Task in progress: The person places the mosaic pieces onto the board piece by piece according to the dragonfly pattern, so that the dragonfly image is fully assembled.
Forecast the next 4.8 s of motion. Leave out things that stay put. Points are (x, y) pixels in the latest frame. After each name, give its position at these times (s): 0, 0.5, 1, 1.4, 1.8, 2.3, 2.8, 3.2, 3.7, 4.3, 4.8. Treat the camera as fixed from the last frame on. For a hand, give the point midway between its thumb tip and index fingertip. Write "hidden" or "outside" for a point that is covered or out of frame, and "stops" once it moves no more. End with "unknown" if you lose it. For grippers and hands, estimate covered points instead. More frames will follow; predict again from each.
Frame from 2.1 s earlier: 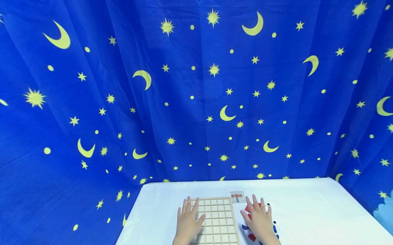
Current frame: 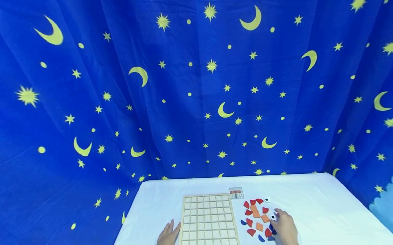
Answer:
white eye tile: (273, 218) (273, 218) (272, 218) (271, 215) (265, 210) (257, 204) (251, 203) (246, 202) (240, 201) (232, 200) (228, 199)
right hand: (272, 217) (272, 217) (272, 219) (271, 217) (264, 212) (256, 207) (250, 205) (245, 204) (239, 203) (231, 202) (227, 202)

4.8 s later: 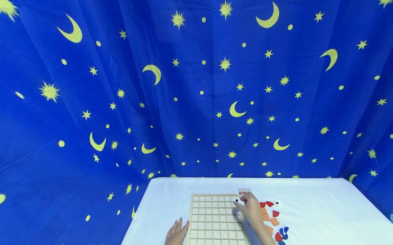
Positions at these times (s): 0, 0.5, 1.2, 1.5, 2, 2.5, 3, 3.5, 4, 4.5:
white eye tile: (238, 200) (232, 201) (225, 200) (221, 199) (217, 200) (213, 200) (211, 201) stops
right hand: (236, 203) (231, 204) (223, 202) (219, 202) (214, 202) (211, 203) (208, 203) stops

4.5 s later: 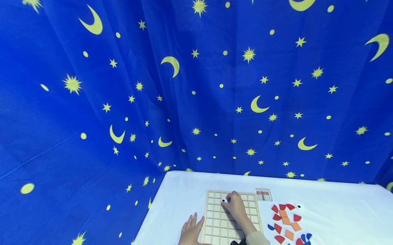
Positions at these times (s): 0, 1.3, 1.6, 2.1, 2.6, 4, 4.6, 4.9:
right hand: (222, 202) (222, 202) (225, 200) (231, 199) (236, 200) (264, 203) (276, 204) (281, 204)

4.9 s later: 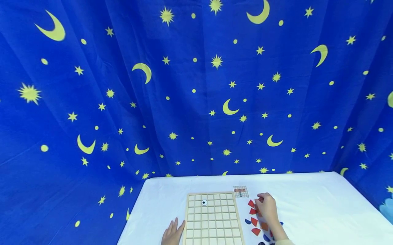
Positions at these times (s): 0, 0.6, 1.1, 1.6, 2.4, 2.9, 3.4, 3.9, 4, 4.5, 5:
white eye tile: (272, 199) (272, 199) (272, 199) (272, 199) (272, 198) (267, 194) (258, 193) (245, 192) (241, 192) (230, 194) (220, 196)
right hand: (256, 199) (265, 199) (272, 200) (273, 199) (271, 199) (266, 195) (256, 192) (243, 191) (239, 192) (227, 194) (218, 196)

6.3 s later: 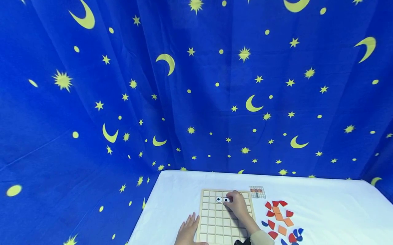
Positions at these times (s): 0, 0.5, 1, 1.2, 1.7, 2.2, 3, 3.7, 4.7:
right hand: (223, 200) (222, 201) (223, 201) (220, 201) (219, 203) (238, 201) (268, 207) (291, 214) (288, 213)

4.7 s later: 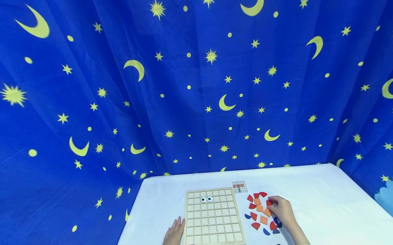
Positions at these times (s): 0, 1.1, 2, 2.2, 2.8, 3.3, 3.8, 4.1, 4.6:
red quarter-circle tile: (269, 203) (261, 201) (233, 202) (227, 205) (216, 209) (213, 211) stops
right hand: (268, 204) (257, 200) (227, 202) (222, 205) (211, 210) (208, 213) stops

